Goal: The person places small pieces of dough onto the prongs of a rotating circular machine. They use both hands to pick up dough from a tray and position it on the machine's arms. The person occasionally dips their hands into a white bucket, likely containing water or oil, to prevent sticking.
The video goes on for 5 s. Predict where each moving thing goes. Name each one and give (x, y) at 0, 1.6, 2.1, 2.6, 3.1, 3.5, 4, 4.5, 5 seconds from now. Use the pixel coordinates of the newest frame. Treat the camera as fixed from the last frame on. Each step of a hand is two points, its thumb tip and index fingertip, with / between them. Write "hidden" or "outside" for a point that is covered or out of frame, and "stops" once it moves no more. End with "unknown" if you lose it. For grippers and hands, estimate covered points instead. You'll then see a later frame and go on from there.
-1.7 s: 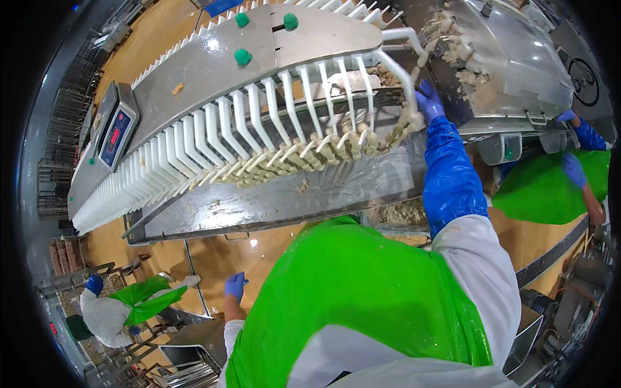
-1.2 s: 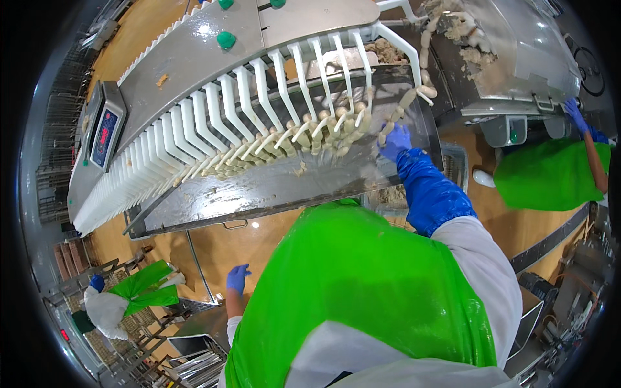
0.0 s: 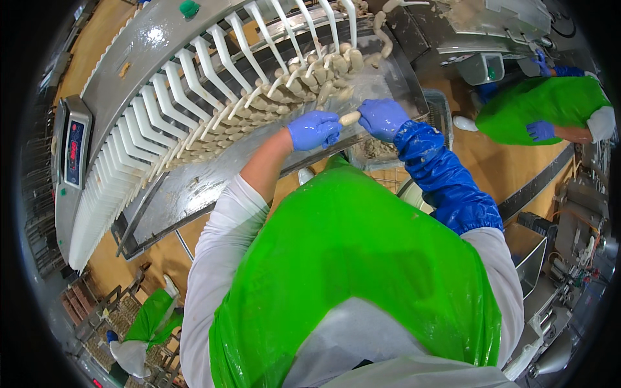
string of pale sausage links: (349, 118) (289, 124) (282, 139) (306, 127) (301, 126) (258, 141) (245, 145) (265, 147) (258, 157)
left hand: (338, 126)/(334, 137) (278, 139)/(288, 143) (274, 149)/(281, 154) (310, 134)/(303, 130) (292, 139)/(293, 145) (257, 147)/(265, 150) (243, 154)/(252, 161) (265, 155)/(259, 149) (262, 164)/(255, 152)
right hand: (360, 119)/(364, 114) (356, 103)/(346, 89) (341, 110)/(346, 105) (311, 136)/(314, 127) (316, 119)/(321, 116) (320, 112)/(322, 105) (274, 124)/(264, 124) (278, 151)/(279, 153) (266, 139)/(251, 141)

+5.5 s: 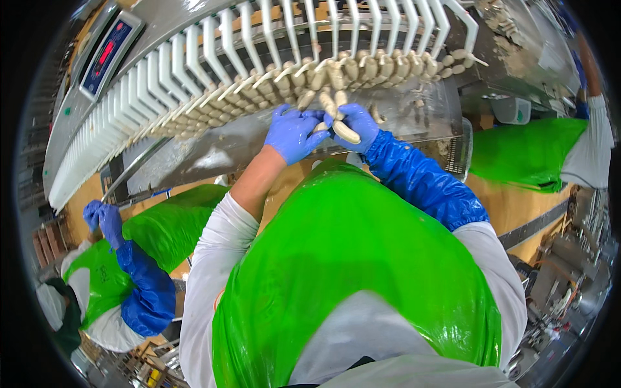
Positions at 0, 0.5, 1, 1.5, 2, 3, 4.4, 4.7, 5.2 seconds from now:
string of pale sausage links: hidden (446, 69) (466, 81) (534, 74) (401, 85) (409, 86) (441, 127) (455, 138) (468, 126)
left hand: (326, 134)/(319, 124) (337, 131)/(339, 112) (421, 115)/(429, 101) (507, 97)/(509, 100) (416, 83)/(414, 102) (374, 106)/(376, 111) (439, 135)/(433, 138) (421, 148)/(422, 138) (405, 105)/(406, 98)
right hand: (334, 115)/(322, 115) (438, 80)/(439, 76) (468, 102)/(462, 100) (561, 80)/(553, 62) (439, 98)/(439, 97) (455, 79)/(446, 80) (443, 139)/(442, 125) (486, 147)/(486, 141) (535, 169)/(535, 167)

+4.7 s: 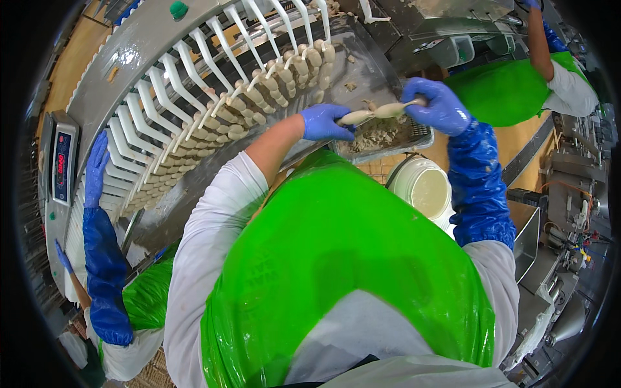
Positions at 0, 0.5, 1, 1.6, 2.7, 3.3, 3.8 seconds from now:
string of pale sausage links: (378, 113) (397, 92) (398, 83) (390, 78) (362, 81) (355, 80) (355, 62)
left hand: (350, 137)/(351, 125) (324, 100)/(323, 92) (314, 98)/(311, 94) (394, 89)/(391, 74) (362, 83)/(364, 84) (354, 86)/(361, 85) (338, 60)/(348, 61)
right hand: (410, 109)/(409, 102) (491, 104)/(492, 102) (494, 96)/(494, 93) (406, 85)/(402, 72) (389, 80)/(381, 74) (388, 74)/(383, 68) (401, 70)/(388, 55)

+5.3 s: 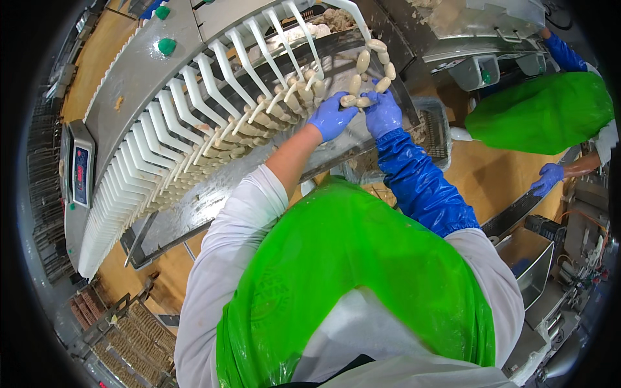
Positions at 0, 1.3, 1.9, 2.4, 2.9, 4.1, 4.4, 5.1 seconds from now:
string of pale sausage links: (367, 89) (382, 110) (356, 114) (341, 120) (343, 88) hidden hidden hidden
string of pale sausage links: hidden hidden hidden hidden hidden (359, 108) (334, 118) (307, 142)
left hand: (355, 111)/(350, 98) (356, 119)/(365, 115) (319, 123)/(328, 122) (333, 106)/(335, 100) (341, 109)/(324, 86) (333, 147)/(328, 130) (350, 151)/(348, 134) (262, 159)/(267, 153)
right hand: (372, 95)/(372, 85) (411, 127)/(410, 119) (376, 138)/(377, 126) (347, 155)/(344, 137) (370, 118)/(369, 102) (377, 124)/(378, 120) (331, 113)/(329, 111) (334, 149)/(326, 140)

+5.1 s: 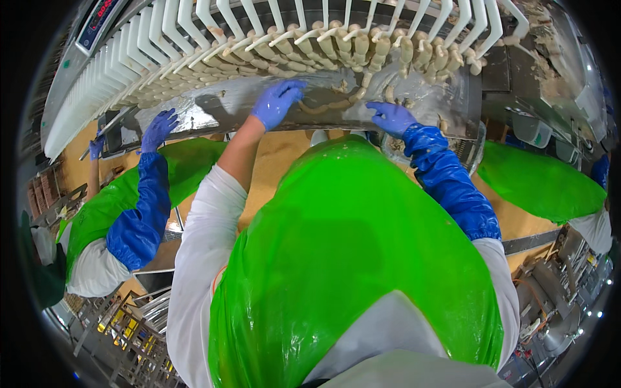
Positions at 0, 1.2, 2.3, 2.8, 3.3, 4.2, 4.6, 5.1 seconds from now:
string of pale sausage links: (349, 97) (355, 92) (340, 69) (332, 68) (330, 59) hidden hidden hidden
string of pale sausage links: hidden hidden hidden hidden hidden (406, 88) (425, 95) (365, 81)
left hand: (298, 90)/(305, 87) (348, 96)/(352, 105) (323, 75)/(321, 82) (343, 81)/(328, 82) (324, 73)/(320, 62) (378, 119)/(370, 116) (420, 89)/(427, 73) (362, 94)/(354, 93)
right hand: (374, 119)/(369, 105) (356, 114)/(350, 100) (351, 61)/(338, 53) (337, 70)/(325, 71) (393, 65)/(395, 61) (426, 102)/(426, 98) (377, 98)/(374, 82) (378, 89)/(382, 73)

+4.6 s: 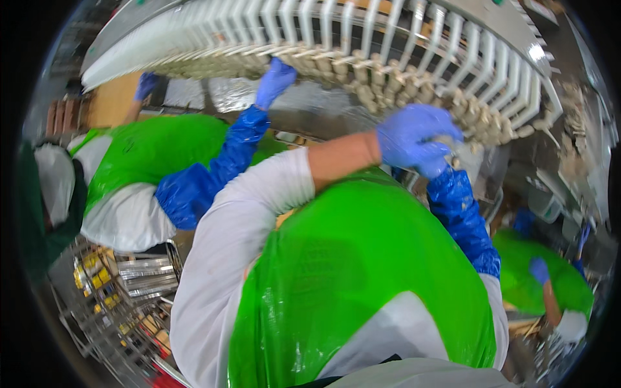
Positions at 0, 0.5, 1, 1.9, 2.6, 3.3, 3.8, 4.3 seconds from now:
string of pale sausage links: (450, 153) (399, 126) (386, 124) (378, 119) (363, 113) (353, 99) (358, 114) (352, 111)
left hand: (446, 149)/(456, 135) (394, 138)/(387, 135) (388, 138)/(377, 143) (368, 124)/(370, 127) (348, 127)/(351, 133) (350, 110)/(340, 104) (357, 139)/(351, 121) (347, 134)/(340, 116)
right hand: (407, 145)/(408, 130) (410, 137)/(417, 122) (392, 118)/(397, 119) (390, 117)/(392, 115) (367, 99)/(362, 94) (354, 111)/(351, 100) (369, 109)/(351, 117) (375, 113)/(364, 110)

